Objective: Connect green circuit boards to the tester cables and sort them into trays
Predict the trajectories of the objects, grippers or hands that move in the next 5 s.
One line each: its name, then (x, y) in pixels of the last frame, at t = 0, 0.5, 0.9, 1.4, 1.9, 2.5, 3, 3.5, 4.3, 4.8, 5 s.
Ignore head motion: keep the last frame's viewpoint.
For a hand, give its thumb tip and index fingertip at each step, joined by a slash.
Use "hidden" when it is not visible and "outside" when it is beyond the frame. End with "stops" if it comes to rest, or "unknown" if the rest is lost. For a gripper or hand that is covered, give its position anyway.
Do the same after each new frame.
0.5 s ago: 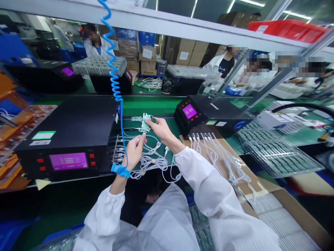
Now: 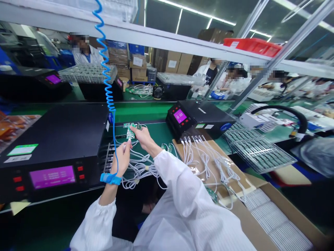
bunch of green circuit boards: (131, 130) (149, 118) (124, 129) (131, 125) (143, 124) (139, 130) (135, 128) (141, 116) (150, 115) (135, 120) (129, 123)
white tester cable: (137, 167) (132, 167) (134, 167) (141, 165) (143, 163) (142, 167) stops
white tester cable: (116, 147) (116, 147) hidden hidden hidden (137, 149) (136, 147) (142, 147) (140, 145) hidden hidden
right hand: (130, 127)/(133, 131) (146, 111)/(146, 116) (122, 133)/(122, 127) (130, 128)/(127, 121) (141, 127)/(139, 121) (140, 132)/(135, 129) (136, 129)/(131, 128) (135, 115)/(140, 117) (148, 111)/(151, 111) (130, 118)/(133, 116) (127, 125)/(127, 120)

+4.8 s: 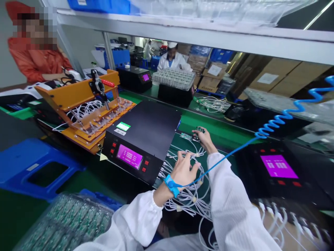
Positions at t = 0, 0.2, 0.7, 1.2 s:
bunch of green circuit boards: (197, 134) (189, 134) (189, 137) (210, 145)
green circuit board: (186, 137) (186, 137) (188, 140) (206, 144)
white tester cable: (197, 150) (197, 150) (200, 154) (203, 157)
left hand: (200, 164)/(197, 156) (199, 165)/(197, 156) (202, 163)/(197, 154) (202, 139)/(203, 143)
right hand: (193, 129)/(197, 129) (186, 135)/(188, 130) (191, 139)/(188, 133) (212, 149)/(205, 139)

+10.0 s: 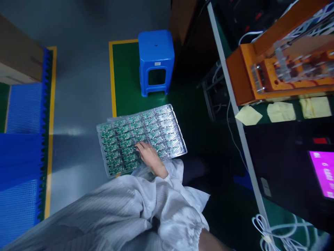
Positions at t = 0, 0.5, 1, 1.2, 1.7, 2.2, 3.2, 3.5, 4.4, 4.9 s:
stack of green circuit boards: (137, 148) (121, 127) (195, 188) outside outside hidden outside outside outside outside
right hand: (139, 150)/(134, 147) (121, 132)/(118, 130) unknown

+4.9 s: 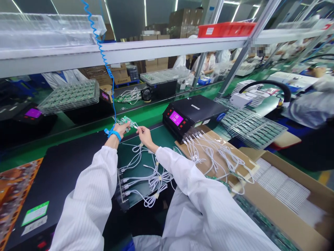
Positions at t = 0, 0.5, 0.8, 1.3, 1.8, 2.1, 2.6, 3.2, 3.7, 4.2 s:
stack of green circuit boards: (124, 123) (126, 117) (133, 123) (135, 124) (135, 124) (135, 123) stops
left hand: (132, 122)/(128, 123) (132, 119)/(129, 120) (137, 126)/(135, 125) (141, 129)/(139, 127) (142, 127)/(139, 128) (143, 125)/(141, 126) (144, 124)/(140, 127) (145, 125)/(140, 127) (145, 126)/(139, 128) (147, 127)/(141, 126)
right hand: (138, 127)/(136, 130) (138, 129)/(137, 129) (138, 130)/(137, 130) (141, 126)/(140, 125) (143, 126)/(141, 126) (142, 127)/(140, 127) (141, 129)/(139, 128) (142, 129)/(140, 129) (142, 129)/(140, 130) (143, 128)/(143, 129)

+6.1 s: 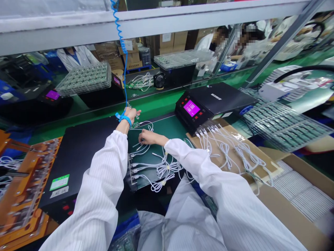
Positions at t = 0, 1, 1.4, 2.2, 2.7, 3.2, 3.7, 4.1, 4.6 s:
stack of green circuit boards: (129, 109) (135, 109) (138, 110) (138, 109) (137, 109) (142, 110) (148, 110) stops
white tester cable: (141, 148) (143, 147) (150, 137) (151, 138) (151, 138) (152, 137) (154, 137) stops
right hand: (142, 143)/(140, 142) (141, 143)/(139, 143) (149, 120)/(151, 120) (149, 118)/(148, 120) (148, 118)/(147, 120) (151, 115)/(150, 116) (157, 113)/(155, 113) stops

